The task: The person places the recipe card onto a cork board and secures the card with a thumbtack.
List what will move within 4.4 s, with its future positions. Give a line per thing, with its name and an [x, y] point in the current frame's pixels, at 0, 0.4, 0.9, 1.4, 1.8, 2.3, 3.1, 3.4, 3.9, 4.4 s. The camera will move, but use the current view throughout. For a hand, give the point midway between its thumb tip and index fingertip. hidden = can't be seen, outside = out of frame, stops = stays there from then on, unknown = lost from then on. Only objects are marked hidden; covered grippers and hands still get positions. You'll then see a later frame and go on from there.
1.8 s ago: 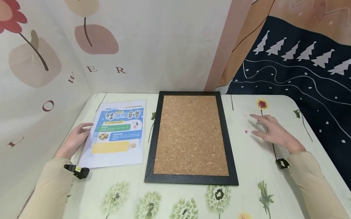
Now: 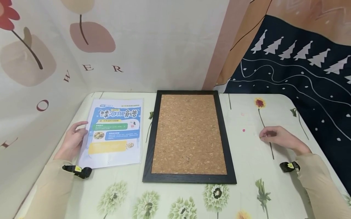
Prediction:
laminated recipe card: [114, 131] [113, 129] [111, 123] [117, 118] [129, 121] [144, 123] [162, 124] [170, 124] [178, 125] [186, 126]
yellow thumbtack: [261, 137] [261, 134] [256, 131] [251, 129] [247, 127] [243, 124] [236, 123] [234, 120] [229, 114] [220, 110]
left hand: [83, 125] [80, 121] [76, 115] [83, 112] [95, 115] [112, 115] [131, 113] [140, 113] [148, 113] [157, 116]
right hand: [256, 138] [259, 134] [254, 129] [249, 129] [245, 128] [240, 125] [232, 121] [230, 118] [225, 111] [216, 106]

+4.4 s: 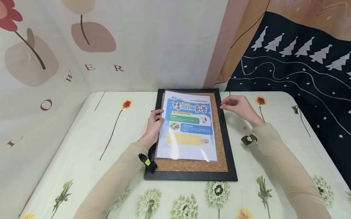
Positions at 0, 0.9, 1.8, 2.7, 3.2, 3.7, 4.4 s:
yellow thumbtack: [221, 108] [205, 100] [193, 98] [187, 96] stops
left hand: [158, 115] [161, 118] [163, 122] [164, 123] unknown
right hand: [217, 104] [201, 98] [188, 98] [182, 95] stops

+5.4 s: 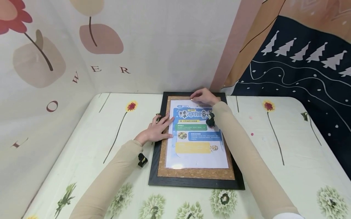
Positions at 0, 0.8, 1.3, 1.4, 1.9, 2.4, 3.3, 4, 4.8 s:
right hand: [187, 99] [187, 99] [188, 100] [188, 100] [187, 100] [191, 101] [198, 104] [207, 110] [227, 116]

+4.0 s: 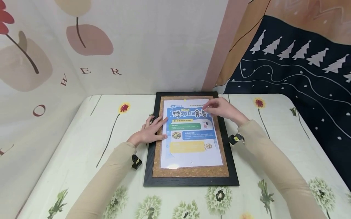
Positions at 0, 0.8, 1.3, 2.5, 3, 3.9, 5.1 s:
white thumbtack: hidden [256, 135] [256, 135] [256, 135] [256, 135] [255, 134] [244, 132]
right hand: [200, 109] [220, 114] [230, 115] [241, 127] [245, 128] [251, 134] [243, 130]

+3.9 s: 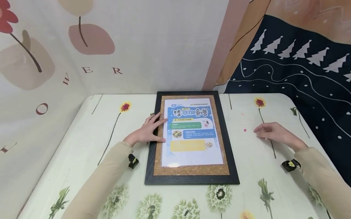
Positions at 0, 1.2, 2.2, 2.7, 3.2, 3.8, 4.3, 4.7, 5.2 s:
white thumbtack: [256, 133] [245, 131] [228, 120] [219, 119] [208, 118] [200, 120] [192, 120] [187, 119] [181, 120]
right hand: [251, 133] [244, 129] [224, 120] [215, 118] [205, 118] [196, 118] [188, 118] [183, 119] [177, 120]

